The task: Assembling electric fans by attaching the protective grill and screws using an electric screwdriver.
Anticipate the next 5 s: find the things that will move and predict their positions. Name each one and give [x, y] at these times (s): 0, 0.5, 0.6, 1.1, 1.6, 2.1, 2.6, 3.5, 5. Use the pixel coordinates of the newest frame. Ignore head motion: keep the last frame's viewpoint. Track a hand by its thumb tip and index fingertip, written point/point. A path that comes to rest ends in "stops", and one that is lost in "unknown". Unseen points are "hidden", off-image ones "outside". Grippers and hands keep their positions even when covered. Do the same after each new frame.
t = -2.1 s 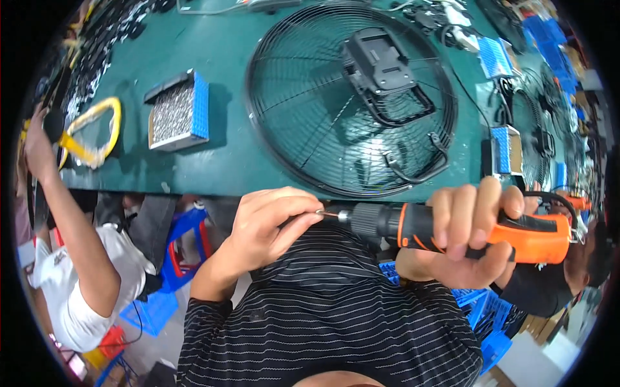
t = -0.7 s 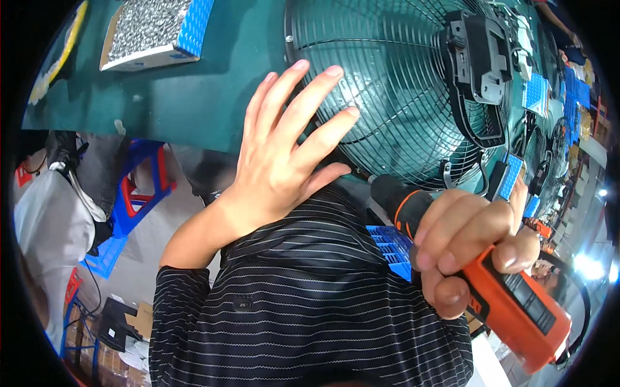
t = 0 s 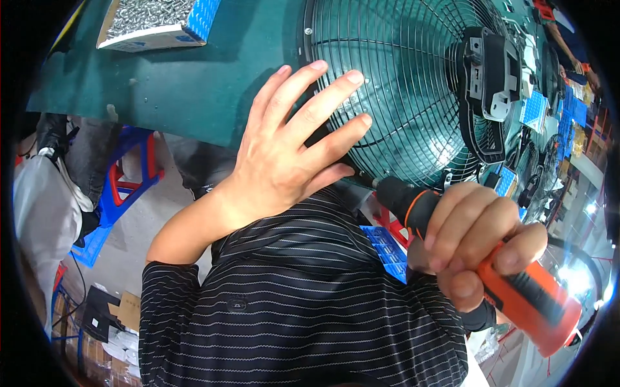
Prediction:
orange and black electric screwdriver: [470, 256] [461, 266] [464, 268] [495, 271] [473, 245] [463, 206] [451, 184] [474, 177] [482, 176]
black fan grill with motor and rim: [407, 87] [407, 87] [407, 87] [407, 87] [444, 74] [520, 41] hidden hidden hidden
left hand: [335, 171]/[365, 121] [336, 171]/[363, 124] [337, 172]/[361, 123] [426, 215]/[475, 187] [495, 203]/[516, 182] unknown
right hand: [452, 278]/[513, 255] [430, 311]/[447, 304] [434, 310]/[442, 296] [515, 305]/[529, 290] [486, 248]/[494, 234] [478, 198]/[481, 185] [471, 181]/[470, 169] [483, 164]/[470, 155] [397, 294]/[387, 293]

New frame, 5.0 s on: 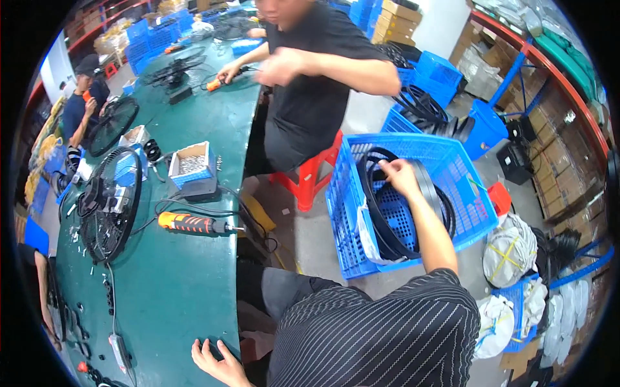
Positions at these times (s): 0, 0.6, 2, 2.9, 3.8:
black fan rim ring: [395, 203] [413, 182] [199, 337] [174, 342] [166, 341]
left hand: [216, 348]/[204, 345] [226, 340]/[213, 338] outside outside outside
right hand: [379, 168]/[388, 171] [427, 148]/[437, 155] [196, 236]/[196, 234] [242, 275]/[243, 283] [236, 264]/[239, 280]

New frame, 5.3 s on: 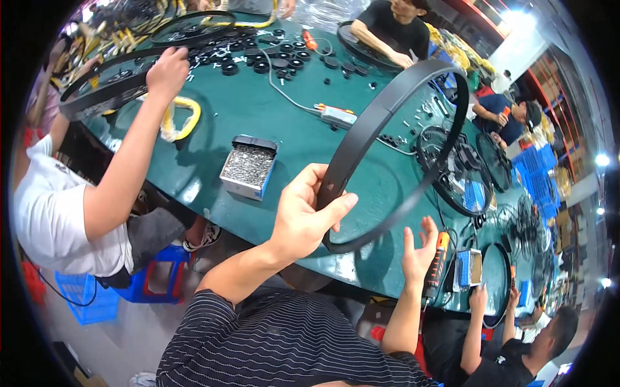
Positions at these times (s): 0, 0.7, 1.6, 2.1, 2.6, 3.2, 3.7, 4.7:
black fan rim ring: [395, 155] [378, 221] [349, 213] [354, 237] [371, 219] [343, 214] stops
black wire fan grill with motor: [455, 169] [455, 169] [455, 169] [455, 169] [455, 169] [455, 169] [455, 169] [455, 218]
left hand: [351, 199]/[343, 179] [316, 229]/[316, 201] [346, 312]/[350, 295] [289, 252]/[270, 225] [306, 265]/[290, 226] [269, 236]/[261, 209] [252, 222]/[245, 206] [367, 283]/[415, 217]
right hand: [407, 231]/[426, 219] [402, 306]/[428, 289] [404, 276]/[420, 268] [431, 252]/[437, 236] [441, 236]/[445, 224] [424, 211]/[437, 205] [477, 167]/[497, 161] [565, 179]/[564, 186]

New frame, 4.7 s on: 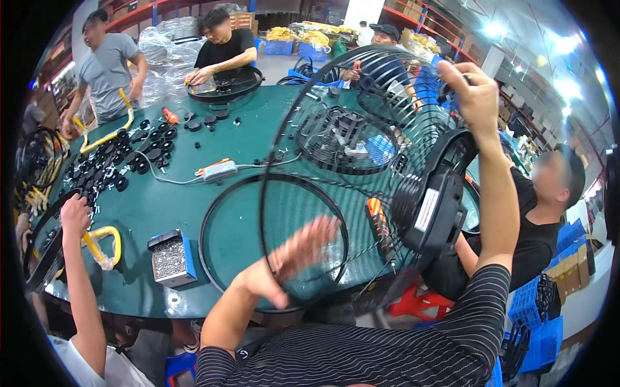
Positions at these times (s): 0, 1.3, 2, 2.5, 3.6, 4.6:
black wire fan grill with motor: [368, 184] [276, 241] [271, 243] [282, 243] [269, 245] [279, 235]
left hand: [303, 297]/[313, 215] [225, 292]/[209, 274] [228, 296]/[216, 277] [229, 277]/[202, 260] [182, 251]/[179, 235] [208, 255]/[191, 233]
right hand: [439, 74]/[447, 80] [302, 243]/[268, 209] [305, 245]/[265, 211] [369, 208]/[362, 204] [331, 300]/[350, 249] [373, 253]/[385, 233]

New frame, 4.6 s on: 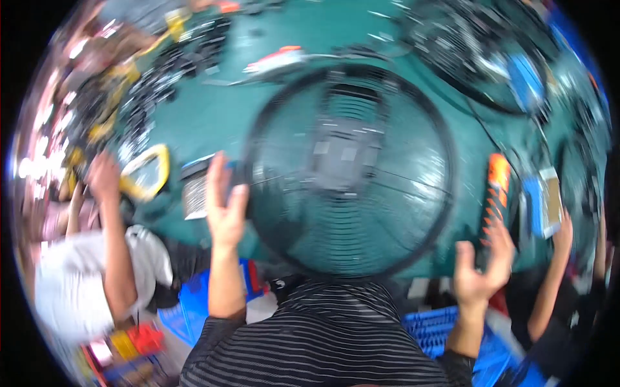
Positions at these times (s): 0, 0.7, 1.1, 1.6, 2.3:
orange and black electric screwdriver: [495, 201] [561, 190] [517, 299] [450, 383] [477, 361]
small silver screw: hidden hidden hidden [366, 284] [390, 280]
left hand: [242, 188]/[221, 160] [220, 184]/[218, 181] [261, 214]/[265, 205] [352, 288]/[357, 279] [378, 283]/[383, 277]
right hand: [466, 243]/[494, 225] [520, 204]/[527, 184] [556, 304]/[564, 276] [500, 386]/[537, 357] [516, 362]/[545, 335]

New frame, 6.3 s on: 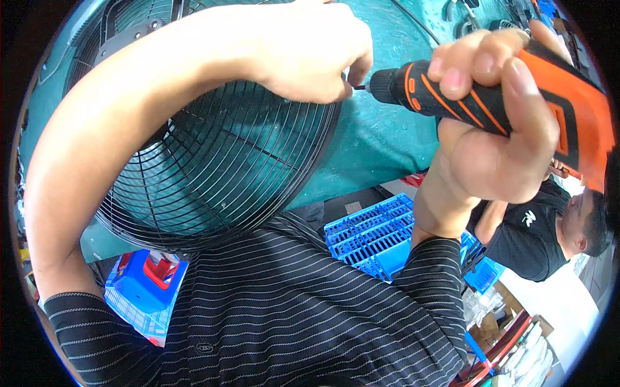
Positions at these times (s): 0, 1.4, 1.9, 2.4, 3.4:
orange and black electric screwdriver: [494, 104] [520, 232] [496, 215] [478, 122] [469, 110]
small silver screw: [347, 85] hidden hidden [374, 96] [356, 144]
left hand: [343, 92]/[340, 87] [329, 92]/[335, 79] [313, 102]/[320, 84] [257, 101]/[321, 13] [261, 107]/[332, 16]
right hand: [539, 111]/[536, 24] [507, 210]/[532, 177] [473, 203]/[505, 181] [501, 110]/[501, 98] [486, 88]/[481, 66]

